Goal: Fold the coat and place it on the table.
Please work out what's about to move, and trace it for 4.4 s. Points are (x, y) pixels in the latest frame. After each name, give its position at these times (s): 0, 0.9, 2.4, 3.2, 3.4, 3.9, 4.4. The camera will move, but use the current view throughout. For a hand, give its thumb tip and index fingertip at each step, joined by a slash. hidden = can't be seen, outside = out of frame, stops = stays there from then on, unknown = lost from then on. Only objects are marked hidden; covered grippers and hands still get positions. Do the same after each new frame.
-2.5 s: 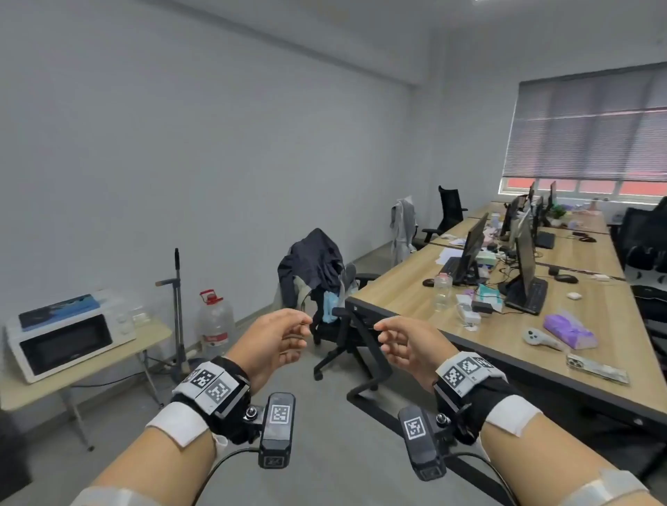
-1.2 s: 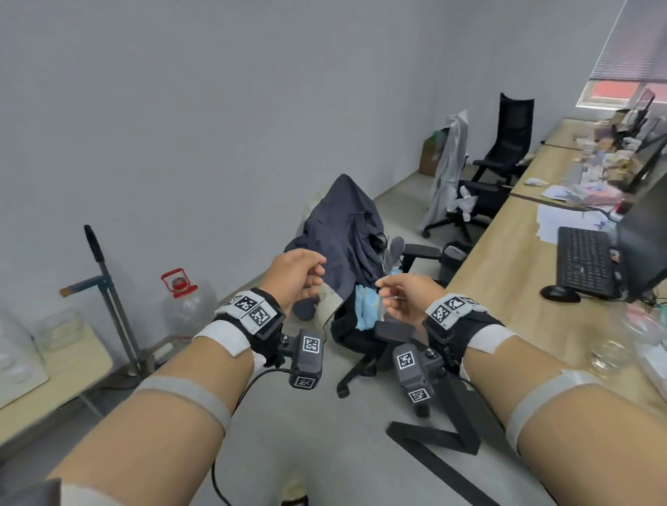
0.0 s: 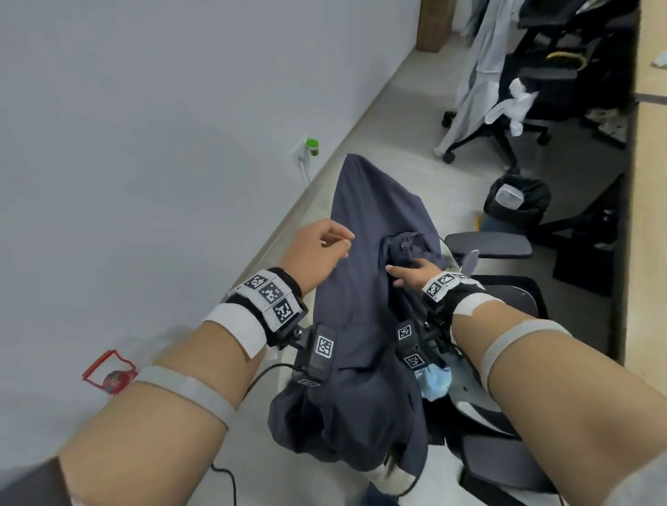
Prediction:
navy and beige coat: (365, 313) outside hidden hidden hidden hidden hidden
left hand: (346, 243)/(352, 242) (82, 189)/(143, 101) unknown

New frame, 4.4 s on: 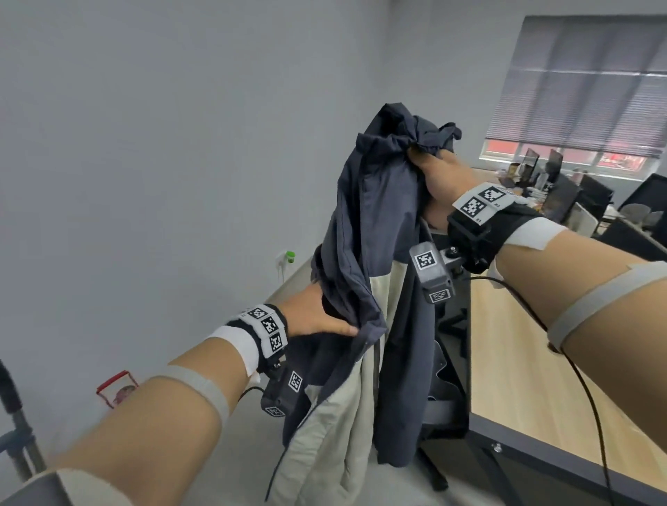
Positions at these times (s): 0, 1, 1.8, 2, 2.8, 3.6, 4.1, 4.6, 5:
navy and beige coat: (370, 297) (356, 282) (367, 275) (379, 315) (359, 305) (469, 324) (547, 332) (548, 356) (560, 379)
left hand: (356, 332)/(356, 291) (350, 184)/(351, 175) (380, 262)/(376, 245) (387, 258)/(376, 266) (358, 195)/(369, 206) (463, 284)/(462, 249) (533, 269)/(525, 257) (548, 332)/(543, 326) (528, 366)/(524, 361)
right hand: (405, 151)/(392, 152) (368, 186)/(366, 189) (378, 163)/(369, 165) (403, 187)/(413, 205) (353, 269)/(363, 182) (514, 233)/(494, 250) (575, 299)/(568, 287) (567, 333)/(567, 327) (577, 321)/(574, 338)

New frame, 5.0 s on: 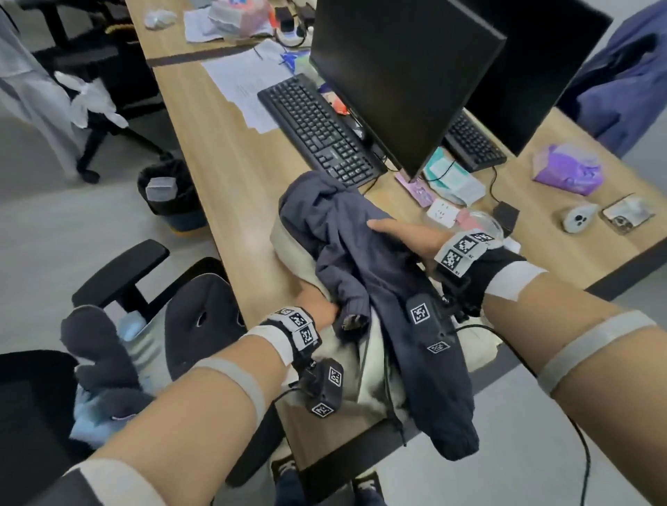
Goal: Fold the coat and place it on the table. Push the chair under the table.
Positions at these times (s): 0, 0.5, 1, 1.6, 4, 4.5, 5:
navy and beige coat: (370, 297) (358, 285) stops
black office chair with blue cushion: (125, 370) (125, 370) (125, 370) outside outside outside outside
left hand: (329, 308)/(321, 290) (316, 304)/(319, 307) (134, 377)/(139, 384) outside outside/(18, 172) (46, 136)/(61, 125) (78, 116)/(90, 109)
right hand: (364, 222)/(368, 243) (318, 260)/(317, 253) (253, 333)/(251, 319) outside outside/(25, 392) unknown

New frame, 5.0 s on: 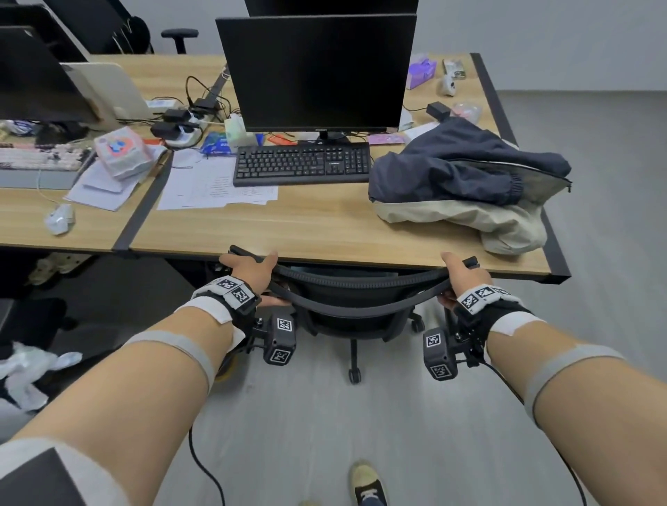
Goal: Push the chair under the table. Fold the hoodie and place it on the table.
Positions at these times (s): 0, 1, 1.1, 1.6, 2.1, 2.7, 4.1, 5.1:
black office chair with blue cushion: (352, 303) outside outside hidden hidden hidden hidden hidden
light grey hoodie: (0, 445) (0, 445) (0, 445) (0, 445) outside outside outside outside
left hand: (278, 247)/(238, 259) outside outside outside outside outside unknown
right hand: (441, 254)/(450, 275) outside outside outside outside outside outside outside

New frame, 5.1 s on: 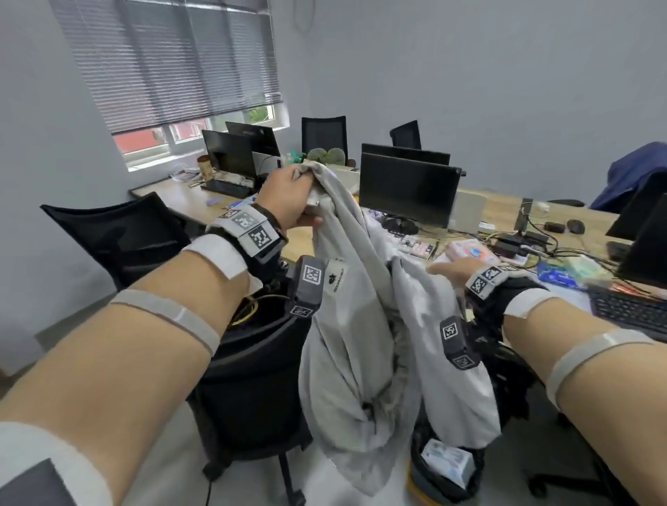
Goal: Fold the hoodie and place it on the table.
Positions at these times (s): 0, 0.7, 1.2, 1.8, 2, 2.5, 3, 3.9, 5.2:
light grey hoodie: (375, 323) (351, 318) (349, 305) (371, 310) (383, 322) (383, 322) (377, 317) (365, 241) (386, 205)
left hand: (312, 172)/(325, 179) (351, 307)/(336, 288) (280, 257)/(289, 272) (323, 215)/(314, 206) (322, 205)/(307, 215) (355, 186)/(342, 196) (373, 192)/(358, 201) (381, 177)/(372, 173) (379, 159)/(381, 165)
right hand: (417, 274)/(446, 261) (347, 187)/(358, 195) (365, 179)/(377, 187) (416, 202)/(419, 216) (436, 208)/(428, 211) (407, 222)/(408, 216) (374, 191)/(370, 197) (370, 132)/(386, 126) (393, 182)/(397, 187)

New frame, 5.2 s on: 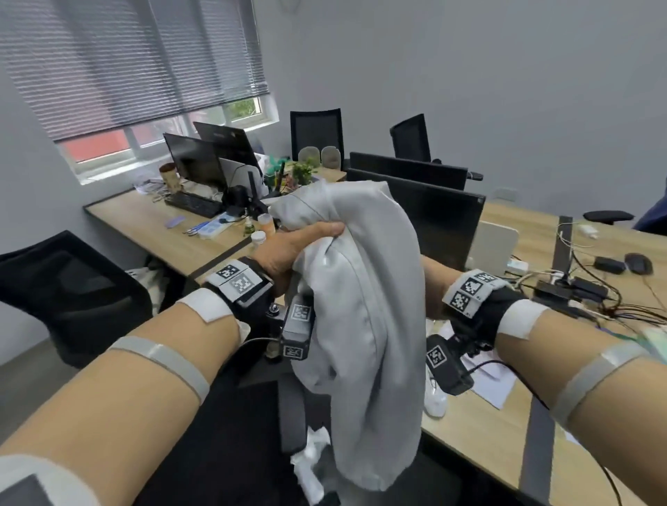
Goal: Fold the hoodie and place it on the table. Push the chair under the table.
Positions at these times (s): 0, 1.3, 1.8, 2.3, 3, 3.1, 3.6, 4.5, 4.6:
light grey hoodie: (360, 313) (317, 293) (319, 294) (316, 310) stops
black office chair with white rag on armrest: (235, 443) (235, 443) (235, 443) (235, 443) (213, 499) (217, 500) (234, 498) (300, 431) (305, 425)
left hand: (344, 231)/(348, 240) (292, 262)/(295, 286) (297, 282)/(290, 297) (245, 316)/(248, 322) outside outside outside (151, 357)/(135, 358) (164, 340)/(147, 344)
right hand: (374, 265)/(380, 279) (329, 304)/(336, 280) (339, 283)/(347, 274) (318, 331)/(319, 329) outside outside outside (287, 432)/(311, 440) (293, 418)/(316, 427)

